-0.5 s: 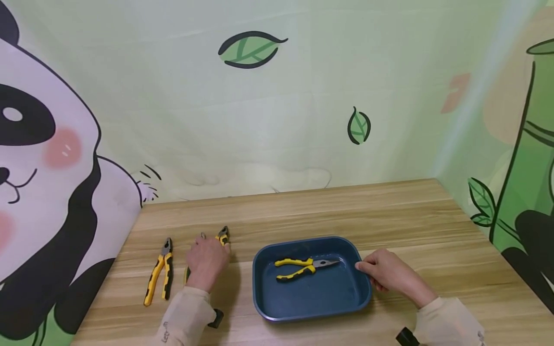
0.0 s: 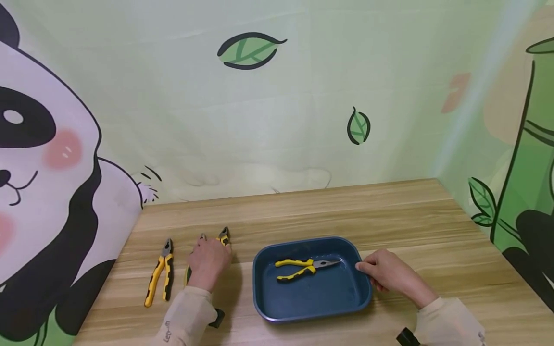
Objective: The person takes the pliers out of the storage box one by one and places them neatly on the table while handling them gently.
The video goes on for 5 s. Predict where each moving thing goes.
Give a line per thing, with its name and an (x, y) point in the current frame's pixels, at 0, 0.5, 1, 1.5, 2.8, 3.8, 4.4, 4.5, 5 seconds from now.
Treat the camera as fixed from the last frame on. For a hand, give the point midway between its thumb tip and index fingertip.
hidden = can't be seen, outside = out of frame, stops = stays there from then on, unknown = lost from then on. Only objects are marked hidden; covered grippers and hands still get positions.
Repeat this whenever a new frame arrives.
yellow and black combination pliers: (222, 242) (223, 243) (223, 243) (224, 244) (226, 246) (227, 246) (226, 248) (226, 248) (224, 253)
left hand: (222, 246) (222, 247) (222, 246) (224, 250) (229, 255) (230, 254) (229, 254) (229, 254) (229, 247)

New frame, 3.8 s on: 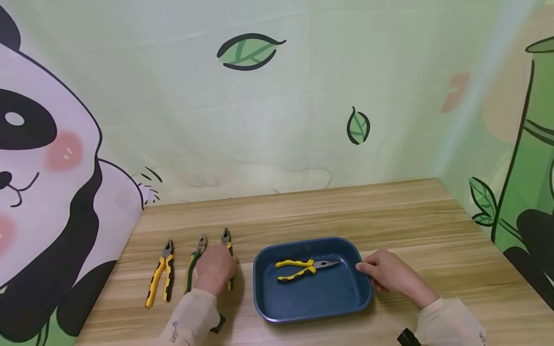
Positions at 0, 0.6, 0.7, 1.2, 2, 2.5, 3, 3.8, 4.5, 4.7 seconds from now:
left hand: (231, 255) (230, 254) (229, 254) (229, 248) (225, 234) (222, 224) (218, 215) (205, 196) stops

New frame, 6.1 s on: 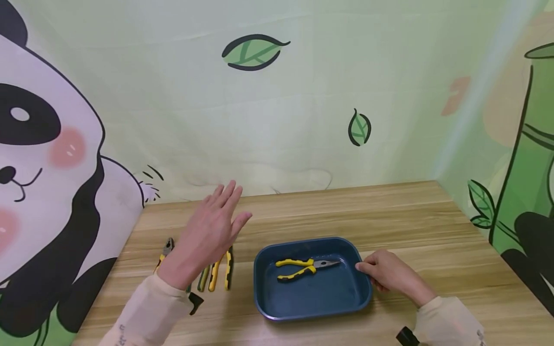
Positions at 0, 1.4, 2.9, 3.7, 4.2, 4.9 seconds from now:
left hand: (245, 200) (298, 222) (319, 240) (306, 256) (300, 258) (295, 261)

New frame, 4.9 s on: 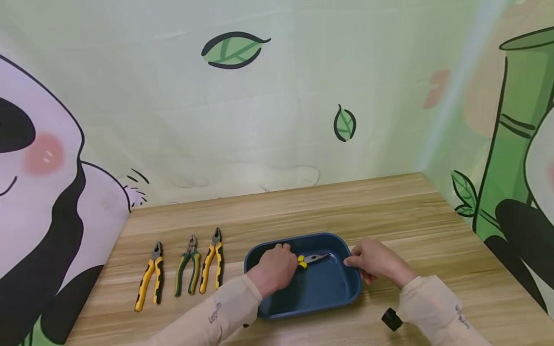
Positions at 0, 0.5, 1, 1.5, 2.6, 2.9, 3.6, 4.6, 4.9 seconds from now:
left hand: (286, 259) (285, 259) (285, 261) (283, 269) (283, 269) (286, 267) (300, 261) (300, 256) (300, 252)

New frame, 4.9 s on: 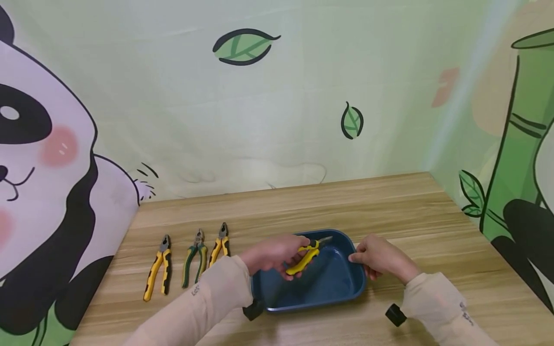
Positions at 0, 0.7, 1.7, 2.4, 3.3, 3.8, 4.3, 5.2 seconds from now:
yellow needle-nose pliers: (307, 254) (303, 240) (284, 214) (263, 194) (243, 186) (237, 180) (228, 184) (223, 191)
left hand: (306, 248) (301, 234) (284, 211) (264, 195) (245, 189) (237, 187) (227, 193) (223, 197)

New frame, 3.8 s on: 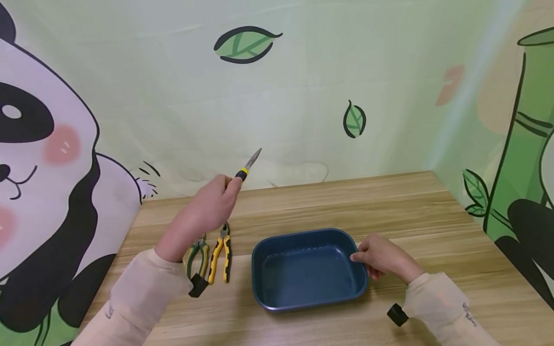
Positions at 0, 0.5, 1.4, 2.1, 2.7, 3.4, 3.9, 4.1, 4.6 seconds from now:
yellow needle-nose pliers: (239, 179) (230, 183) (224, 190) (220, 197) (226, 207) (234, 220) (236, 225) (237, 227) (238, 230)
left hand: (238, 186) (229, 192) (225, 196) (221, 203) (226, 211) (233, 219) (236, 223) stops

